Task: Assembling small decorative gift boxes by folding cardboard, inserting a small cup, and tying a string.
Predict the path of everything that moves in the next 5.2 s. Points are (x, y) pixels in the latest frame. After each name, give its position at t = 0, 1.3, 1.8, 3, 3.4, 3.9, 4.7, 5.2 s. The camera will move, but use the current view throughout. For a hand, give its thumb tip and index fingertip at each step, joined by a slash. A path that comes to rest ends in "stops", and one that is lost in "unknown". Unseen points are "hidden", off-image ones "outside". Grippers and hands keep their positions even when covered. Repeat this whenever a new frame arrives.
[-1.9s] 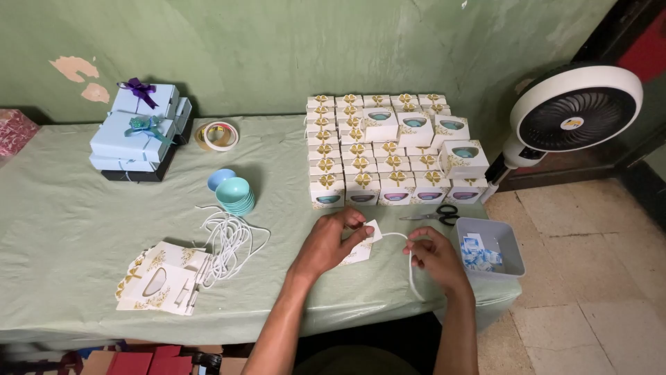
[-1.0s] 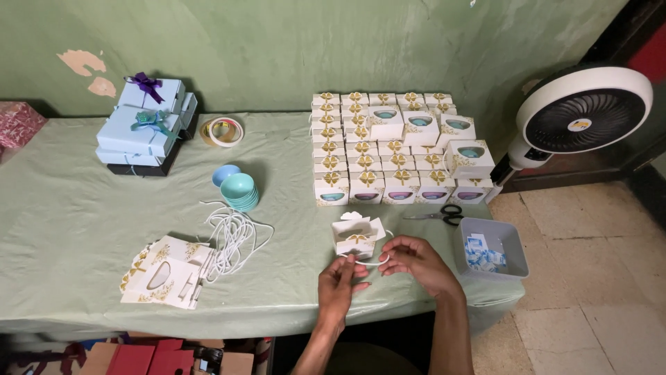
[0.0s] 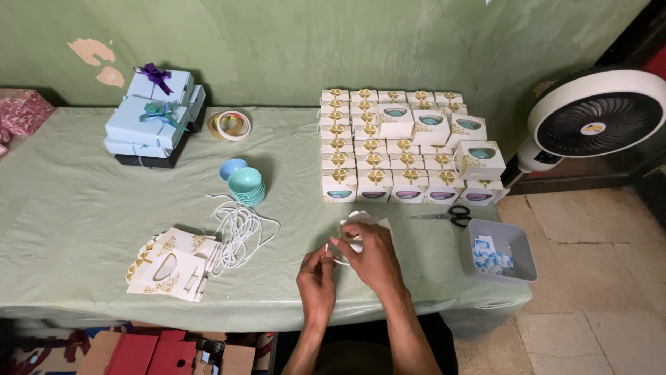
white and gold gift box: (362, 229) (355, 248) (357, 247) (358, 248) (357, 248) (357, 249) stops
short white cord: (340, 261) (350, 271) stops
left hand: (326, 255)/(331, 244) (338, 254)/(342, 252) (345, 250)/(347, 248) stops
right hand: (332, 240)/(341, 231) (351, 249)/(356, 242) (361, 248)/(361, 235) (360, 251)/(359, 237) (359, 250)/(358, 237) (359, 251)/(357, 238) (364, 255)/(353, 239) (356, 257)/(355, 241)

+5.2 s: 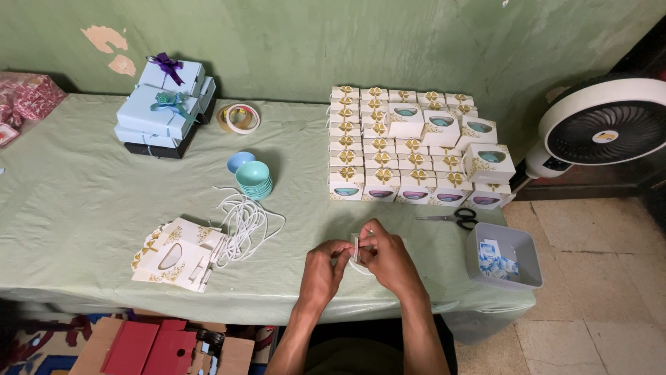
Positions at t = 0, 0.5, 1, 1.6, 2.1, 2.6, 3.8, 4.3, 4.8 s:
short white cord: (358, 269) (359, 269) (359, 268) (359, 265) (363, 267) (365, 265) (365, 236) stops
right hand: (361, 254)/(361, 238) (361, 254)/(362, 237) (362, 253)/(360, 238) (358, 253)/(364, 236) (364, 248)/(361, 236) (369, 246)/(364, 235) (376, 235)/(374, 227) stops

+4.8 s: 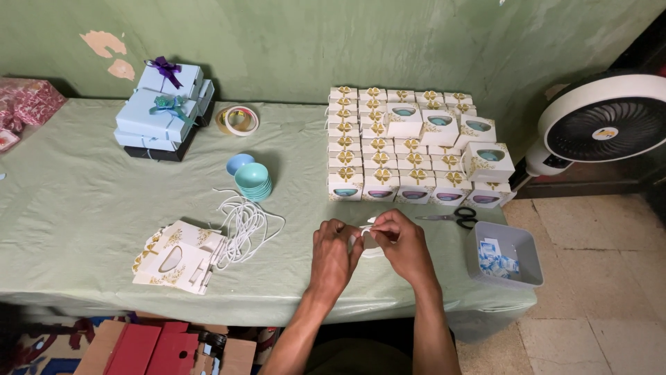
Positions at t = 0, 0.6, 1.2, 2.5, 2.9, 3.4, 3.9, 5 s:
short white cord: (365, 231) (365, 232) (365, 234) (365, 238) (363, 243) (364, 246) (364, 245) (365, 239)
right hand: (374, 235)/(375, 225) (372, 238)/(371, 231) (371, 242)/(369, 233) (367, 252)/(364, 242) (368, 250)/(362, 242) (368, 253)/(366, 242) (367, 256)/(367, 242) (374, 249)/(370, 234)

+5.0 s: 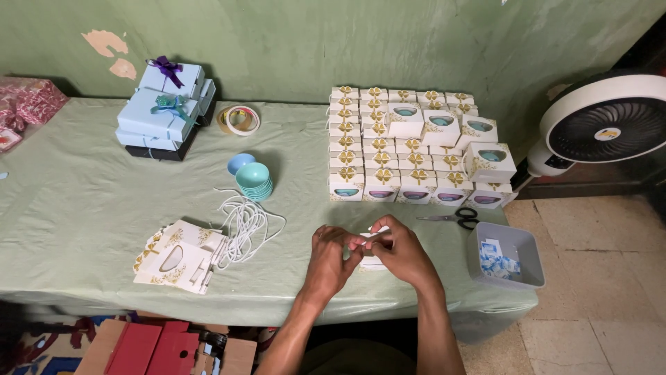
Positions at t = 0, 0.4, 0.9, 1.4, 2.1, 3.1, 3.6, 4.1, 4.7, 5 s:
left hand: (363, 251)/(366, 243) (361, 245)/(365, 242) (359, 242)/(359, 239) (359, 242)/(360, 239) (356, 247)/(364, 241) (360, 240)/(363, 241) (360, 239)/(361, 240) (358, 238)/(360, 238) (356, 245)/(360, 238) (356, 249)/(360, 240)
right hand: (374, 249)/(370, 234) (375, 250)/(372, 234) (377, 247)/(369, 231) (367, 249)/(367, 234) stops

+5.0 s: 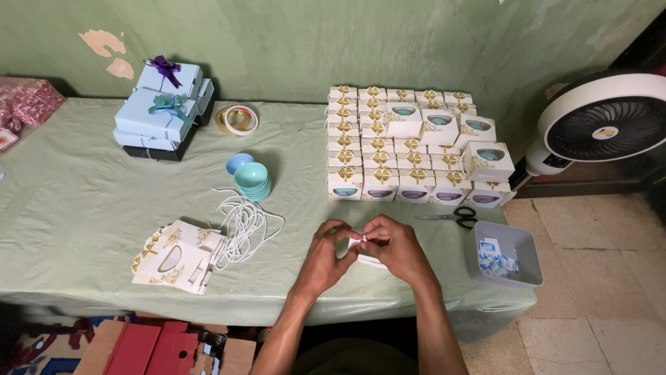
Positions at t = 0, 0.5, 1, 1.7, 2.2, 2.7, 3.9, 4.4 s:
short white cord: (363, 240) (363, 240) (364, 239) (367, 242) (367, 241) (368, 239) (376, 260) (376, 261)
left hand: (355, 248)/(360, 240) (357, 249)/(362, 241) (360, 250)/(362, 245) (359, 251)/(362, 246) (362, 250)/(363, 246) (360, 249)/(362, 245) (345, 247)/(351, 226) (353, 248)/(353, 230)
right hand: (361, 249)/(365, 233) (363, 249)/(365, 234) (366, 247)/(367, 232) (370, 243)/(371, 231) (372, 244)/(368, 231) (375, 244)/(369, 228) (404, 255)/(407, 238) (401, 256)/(401, 246)

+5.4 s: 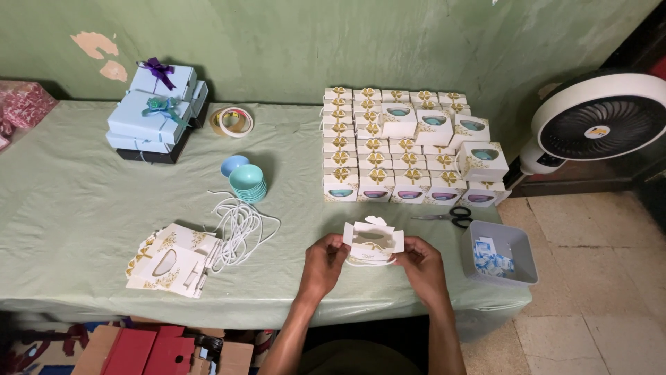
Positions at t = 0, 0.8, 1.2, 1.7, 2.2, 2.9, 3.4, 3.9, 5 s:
white and gold gift box: (373, 242) (368, 241) (368, 239) (371, 236) (372, 236) (364, 237) (364, 236) (351, 239) (351, 239)
left hand: (347, 247)/(349, 244) (365, 258)/(346, 236) (348, 241)/(356, 236) (348, 225)/(357, 221) (345, 217)/(364, 217) (340, 222)/(354, 227) (339, 223)/(353, 212) (278, 205)/(253, 199) (249, 190)/(227, 176)
right hand: (395, 255)/(393, 244) (396, 254)/(394, 246) (378, 267)/(379, 260) (381, 261)/(392, 257) (364, 260)/(406, 231) (371, 265)/(392, 238) (379, 270)/(388, 242) (352, 223)/(349, 211) (250, 196)/(253, 197)

